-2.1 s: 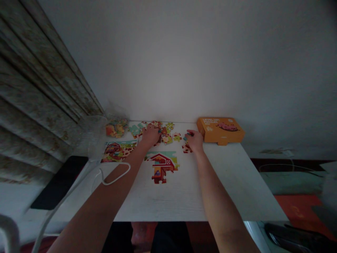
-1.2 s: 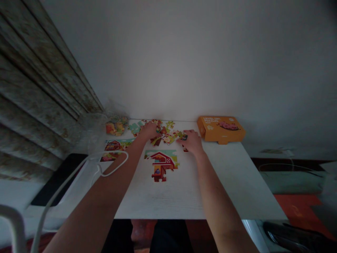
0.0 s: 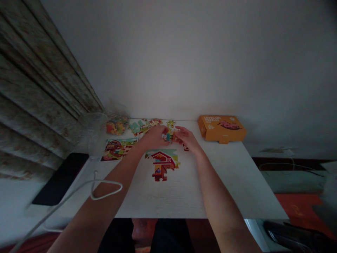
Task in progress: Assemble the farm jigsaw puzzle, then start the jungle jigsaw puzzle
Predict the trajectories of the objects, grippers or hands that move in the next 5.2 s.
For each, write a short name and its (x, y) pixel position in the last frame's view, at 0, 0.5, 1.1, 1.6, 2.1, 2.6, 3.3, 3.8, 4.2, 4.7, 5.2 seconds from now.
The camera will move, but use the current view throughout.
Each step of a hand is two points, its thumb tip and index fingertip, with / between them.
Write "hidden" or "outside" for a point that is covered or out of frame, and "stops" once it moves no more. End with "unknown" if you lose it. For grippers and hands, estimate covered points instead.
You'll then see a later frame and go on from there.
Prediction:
teal and brown puzzle piece: (167, 137) (181, 132) (186, 134) (189, 134) (189, 133) hidden hidden (188, 134) stops
red barn puzzle piece: hidden hidden hidden hidden hidden (168, 133) (164, 132) (160, 142) (163, 139) (166, 142) (153, 151)
left hand: (167, 141)/(167, 132) (157, 139)/(159, 136) (154, 133)/(154, 130) (152, 128)/(153, 124) (167, 141)/(167, 135) (169, 141)/(169, 134) (161, 139)/(163, 132) (160, 147)/(160, 139) (163, 143)/(163, 135) (162, 143)/(166, 136) (154, 154)/(158, 144)
right hand: (175, 133)/(174, 129) (181, 130)/(183, 127) (183, 135)/(185, 132) (185, 135)/(189, 133) (187, 133)/(188, 130) (174, 138)/(173, 135) (174, 138)/(173, 134) (165, 141)/(163, 136) (165, 140)/(166, 135) (170, 163)/(169, 155) (163, 169)/(164, 159)

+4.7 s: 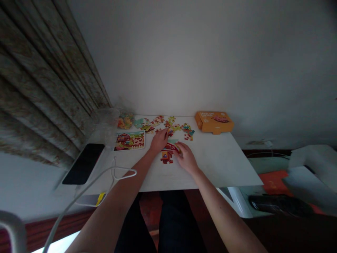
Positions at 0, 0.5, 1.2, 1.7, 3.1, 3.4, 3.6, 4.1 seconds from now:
red barn puzzle piece: (170, 134) (160, 140) (156, 157) (162, 160) (163, 159) hidden hidden hidden
left hand: (167, 135)/(169, 129) (161, 142)/(164, 134) (157, 160)/(159, 153) (161, 166)/(166, 161) (163, 172)/(168, 163) stops
right hand: (174, 150)/(173, 144) (169, 154)/(169, 147) (170, 154)/(170, 147) (170, 154)/(170, 147) (171, 154)/(171, 148) (170, 142)/(170, 139) (169, 134)/(171, 129) (170, 134)/(173, 130)

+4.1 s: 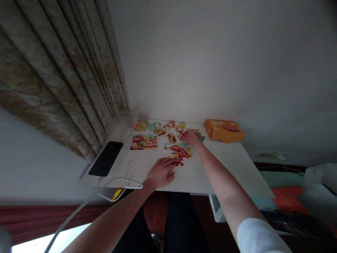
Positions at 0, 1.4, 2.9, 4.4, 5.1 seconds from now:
left hand: (172, 173)/(178, 166) (171, 166)/(172, 160) (178, 161)/(175, 151) (172, 164)/(174, 156) (173, 164)/(174, 154)
right hand: (180, 138)/(183, 135) (183, 156)/(182, 151) stops

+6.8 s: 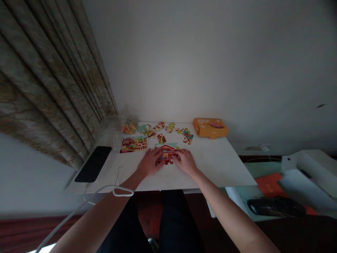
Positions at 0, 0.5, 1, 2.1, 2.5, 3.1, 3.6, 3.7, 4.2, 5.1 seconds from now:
teal and brown puzzle piece: (186, 132) (186, 132) (187, 133) (181, 165) (178, 169) stops
left hand: (163, 161)/(165, 153) (162, 159)/(164, 153) (161, 159)/(164, 153) (162, 159)/(164, 153) (162, 159)/(164, 152) (161, 146)/(162, 141) (150, 132)/(149, 128) (151, 131)/(149, 127) (164, 130)/(162, 126) (165, 131)/(159, 126)
right hand: (173, 155)/(173, 153) (170, 135)/(170, 134) (185, 136)/(188, 131) (181, 171)/(181, 167) (176, 174)/(176, 171) (179, 170)/(178, 167) (187, 149)/(190, 144) (187, 147)/(190, 143) (185, 144)/(190, 139) (185, 144)/(187, 139)

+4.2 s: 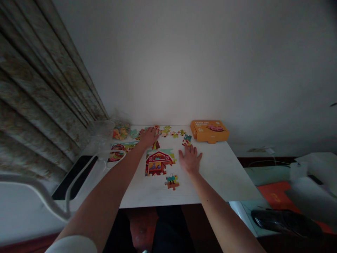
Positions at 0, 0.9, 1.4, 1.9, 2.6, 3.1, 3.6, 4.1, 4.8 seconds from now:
left hand: (158, 135)/(157, 130) (159, 136)/(154, 130) (159, 136)/(153, 131) (153, 136)/(157, 133) (164, 139)/(166, 135) (156, 135)/(154, 131) (157, 136)/(156, 132) (164, 134)/(166, 131) (158, 132)/(158, 128)

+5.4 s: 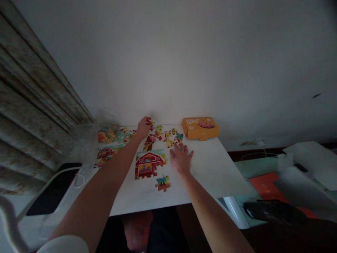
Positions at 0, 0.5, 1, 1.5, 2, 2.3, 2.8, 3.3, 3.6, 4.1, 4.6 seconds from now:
red and yellow puzzle piece: (150, 122) (144, 158) (159, 174) (170, 168) (167, 170) (166, 169) (167, 167) (165, 167) (162, 169) stops
left hand: (151, 127)/(151, 120) (150, 159)/(146, 153) (157, 176)/(158, 163) (153, 175)/(158, 166) (151, 179)/(155, 172) (152, 181)/(157, 174) (153, 180)/(158, 170) stops
right hand: (172, 150)/(175, 144) (175, 150)/(179, 142) (165, 177)/(167, 170) (169, 170)/(173, 164) (168, 170)/(171, 165) (167, 172)/(172, 166) (164, 168)/(167, 164) (166, 168)/(165, 165) (163, 170)/(161, 168) (165, 191)/(164, 181) (168, 183)/(165, 176)

